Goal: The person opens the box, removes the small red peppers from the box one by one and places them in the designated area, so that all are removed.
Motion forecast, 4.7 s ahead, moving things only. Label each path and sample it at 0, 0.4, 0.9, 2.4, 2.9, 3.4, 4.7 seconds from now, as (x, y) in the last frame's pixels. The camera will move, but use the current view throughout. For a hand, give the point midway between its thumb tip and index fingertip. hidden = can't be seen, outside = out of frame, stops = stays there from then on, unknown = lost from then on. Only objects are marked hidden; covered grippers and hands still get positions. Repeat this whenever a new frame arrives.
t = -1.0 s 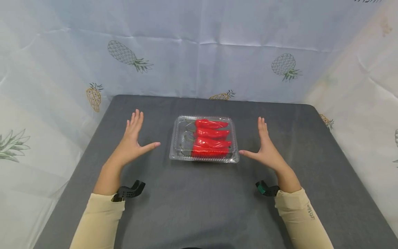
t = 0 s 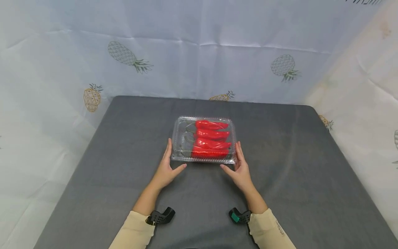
left hand: (177, 152) (176, 152) (175, 153) (170, 151) (169, 150) (169, 144) (171, 121)
right hand: (229, 155) (230, 156) (230, 156) (232, 154) (233, 153) (234, 148) (237, 126)

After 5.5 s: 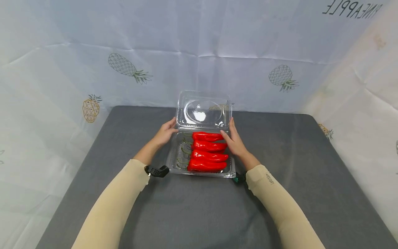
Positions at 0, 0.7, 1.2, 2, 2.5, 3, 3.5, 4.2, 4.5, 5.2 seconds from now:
left hand: (175, 123) (174, 127) (174, 128) (167, 147) (173, 152) (172, 152) unknown
right hand: (227, 124) (223, 126) (223, 126) (222, 125) (213, 128) (208, 134) (206, 135) stops

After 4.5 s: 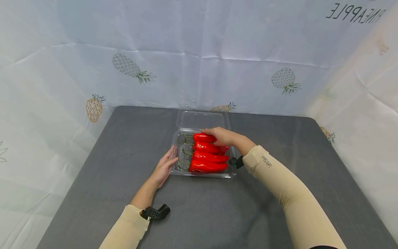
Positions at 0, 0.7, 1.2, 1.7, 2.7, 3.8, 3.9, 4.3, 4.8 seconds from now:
small red pepper: (208, 138) (207, 137) (210, 131) (215, 127) (236, 124) (241, 123) (241, 123) (241, 124) (240, 126)
right hand: (207, 138) (206, 138) (211, 131) (216, 127) (239, 124) (244, 123) (244, 123) (244, 124) (242, 126)

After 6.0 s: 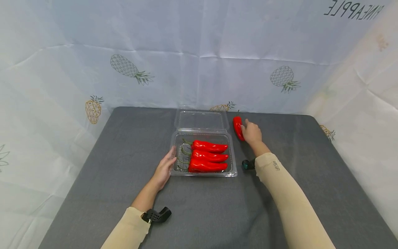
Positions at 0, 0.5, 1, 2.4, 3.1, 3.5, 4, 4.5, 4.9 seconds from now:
right hand: (246, 122) (243, 121) (234, 121) (210, 139) (202, 147) stops

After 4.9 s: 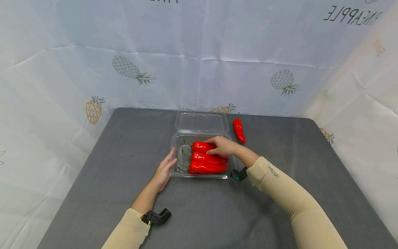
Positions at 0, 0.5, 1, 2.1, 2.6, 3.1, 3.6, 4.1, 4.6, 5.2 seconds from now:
small red pepper: (208, 147) (208, 147) (208, 147) (220, 135) (231, 131) (238, 128) (246, 128) (251, 127) (254, 127) (255, 129)
right hand: (205, 150) (204, 148) (204, 145) (219, 133) (231, 127) (239, 124) (246, 123) (253, 122) (258, 122) (259, 125)

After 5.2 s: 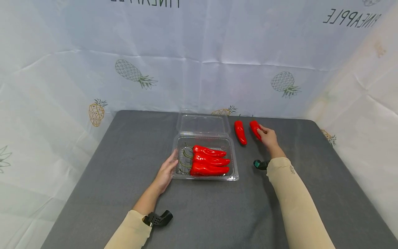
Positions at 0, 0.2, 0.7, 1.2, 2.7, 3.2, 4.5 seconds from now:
right hand: (260, 126) (261, 126) (261, 128) (261, 127) (268, 122) (264, 117) (229, 129)

